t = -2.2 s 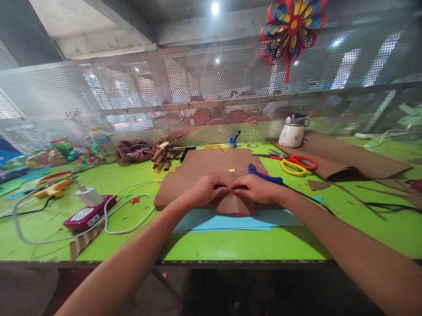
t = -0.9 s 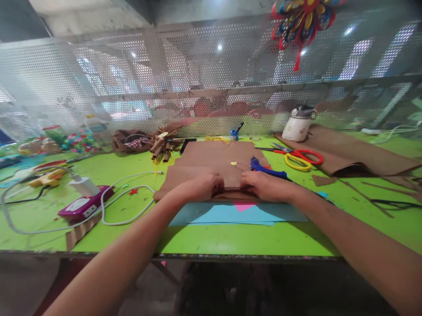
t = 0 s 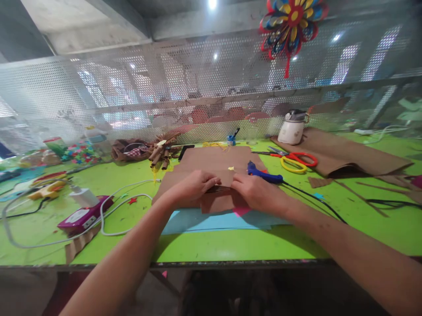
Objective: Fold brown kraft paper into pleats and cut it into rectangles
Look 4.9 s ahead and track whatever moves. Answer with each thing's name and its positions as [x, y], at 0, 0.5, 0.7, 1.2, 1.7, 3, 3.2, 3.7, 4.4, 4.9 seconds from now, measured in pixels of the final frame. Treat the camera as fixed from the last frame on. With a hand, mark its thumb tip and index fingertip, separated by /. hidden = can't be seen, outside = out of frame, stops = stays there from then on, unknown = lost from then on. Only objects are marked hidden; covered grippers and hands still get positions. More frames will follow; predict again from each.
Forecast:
small pleated brown kraft paper: [224, 197] [224, 197] [222, 195] [228, 187] [228, 188] [230, 186] [230, 187] [228, 191] [230, 185] [234, 190]
left hand: [220, 181]/[217, 191] [224, 188]/[219, 199] [224, 189]/[220, 197] [224, 190]/[227, 191] [222, 190]/[222, 192] [225, 189]/[227, 189] [225, 190]/[228, 191] [224, 191]/[224, 195] [219, 185]/[213, 194] [231, 192]/[234, 196]
right hand: [240, 190]/[236, 194] [237, 186]/[231, 190] [235, 188]/[227, 184] [234, 182]/[235, 186] [235, 185]/[236, 188] [237, 183]/[237, 188] [235, 185]/[233, 189] [234, 187]/[235, 194] [244, 177]/[233, 172] [240, 186]/[233, 184]

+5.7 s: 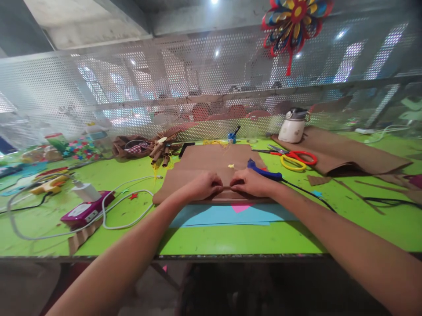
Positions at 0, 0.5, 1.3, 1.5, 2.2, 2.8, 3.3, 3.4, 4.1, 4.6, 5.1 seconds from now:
small pleated brown kraft paper: [227, 190] [227, 191] [228, 191] [228, 191] [228, 192] [224, 188] [223, 185] [223, 184] [230, 183] stops
left hand: [222, 188]/[222, 190] [223, 189]/[222, 191] [211, 191]/[220, 194] [211, 192]/[221, 194] [216, 193]/[220, 196] [225, 181]/[226, 189] [227, 184]/[226, 192] [227, 184]/[227, 191] [228, 185]/[228, 191] [223, 188]/[218, 198] [224, 184]/[213, 193]
right hand: [232, 188]/[229, 189] [231, 189]/[230, 189] [239, 189]/[235, 192] [241, 190]/[236, 192] [244, 191]/[239, 195] [237, 182]/[229, 183] [237, 183]/[227, 171] [237, 183]/[227, 169] [234, 182]/[235, 184] [238, 179]/[240, 182] [240, 174]/[244, 180]

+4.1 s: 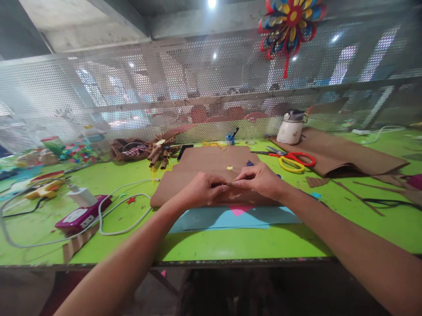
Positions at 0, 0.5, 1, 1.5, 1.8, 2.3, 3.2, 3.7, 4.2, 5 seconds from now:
small pleated brown kraft paper: [229, 186] [229, 187] [230, 184] [227, 179] [234, 181] [232, 191] [226, 194] [227, 195] [227, 193] [229, 190]
left hand: [227, 188]/[227, 194] [223, 192]/[217, 201] [223, 187]/[212, 196] [223, 182]/[225, 182] [230, 185]/[233, 187] [227, 171]/[229, 169] [222, 192]/[222, 193] [226, 193]/[222, 195] [225, 192]/[221, 194] [226, 189]/[226, 187]
right hand: [233, 185]/[234, 186] [237, 182]/[239, 185] [239, 177]/[243, 182] [245, 162]/[239, 170] [237, 188]/[228, 180] [234, 189]/[228, 190] [232, 191]/[228, 192] [231, 193]/[229, 194] [231, 192]/[230, 193] [234, 189]/[232, 189]

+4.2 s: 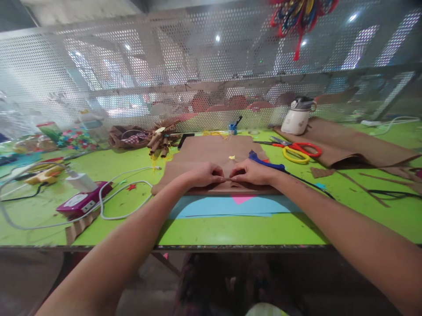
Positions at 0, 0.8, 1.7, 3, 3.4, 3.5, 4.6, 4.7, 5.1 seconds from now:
left hand: [225, 180]/[222, 183] [227, 178]/[227, 176] [214, 178]/[221, 179] [218, 181]/[223, 184] [214, 181]/[223, 183] [213, 180]/[223, 182] [230, 173]/[230, 179] [231, 173]/[232, 178] [233, 176]/[229, 185]
right hand: [232, 180]/[231, 182] [235, 178]/[232, 178] [243, 175]/[236, 177] [244, 177]/[240, 181] [244, 179]/[241, 181] [244, 178]/[241, 181] [236, 169]/[230, 161] [234, 167]/[233, 169] [232, 170]/[239, 178]

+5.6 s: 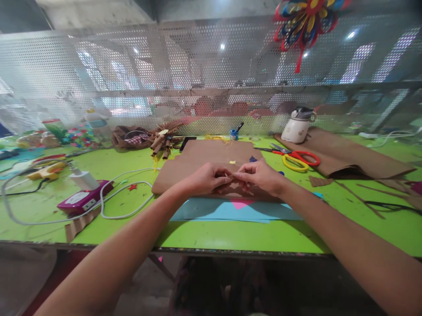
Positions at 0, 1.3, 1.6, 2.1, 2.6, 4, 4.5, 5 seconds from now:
small pleated brown kraft paper: [230, 179] [232, 178] [237, 168] [242, 175] [243, 179] [228, 166] [228, 168] [223, 169]
left hand: [234, 181]/[232, 187] [232, 182]/[228, 189] [229, 176]/[226, 180] [238, 186]/[243, 200] [229, 163]/[234, 169] [227, 159]/[224, 161] [228, 158]/[222, 166] [217, 152]/[214, 156]
right hand: [234, 176]/[238, 182] [237, 171]/[238, 173] [257, 152]/[245, 156] [246, 181]/[239, 178] [241, 178]/[235, 173] [234, 171]/[227, 180] [224, 177]/[227, 188] [222, 180]/[228, 193]

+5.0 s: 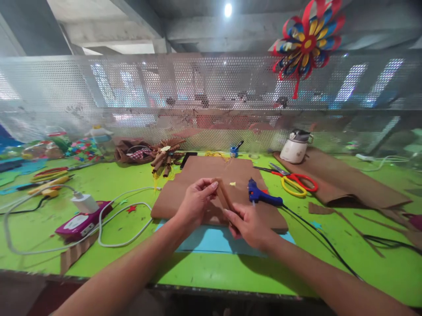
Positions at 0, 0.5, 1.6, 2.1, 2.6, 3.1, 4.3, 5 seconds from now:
small pleated brown kraft paper: [225, 200] [229, 195] [218, 186] [210, 179] [195, 165] stops
scissors with red and yellow handles: [295, 181] [295, 181] [293, 178] [292, 182] [281, 189] [262, 203] [257, 212] [256, 212]
left hand: [220, 184]/[216, 185] [227, 194]/[226, 190] [221, 186]/[221, 187] [213, 180]/[214, 179] [193, 169]/[193, 166] [195, 170]/[195, 163] stops
right hand: [223, 211]/[229, 224] [226, 209]/[228, 219] [272, 169]/[273, 168] [288, 180]/[285, 170] unknown

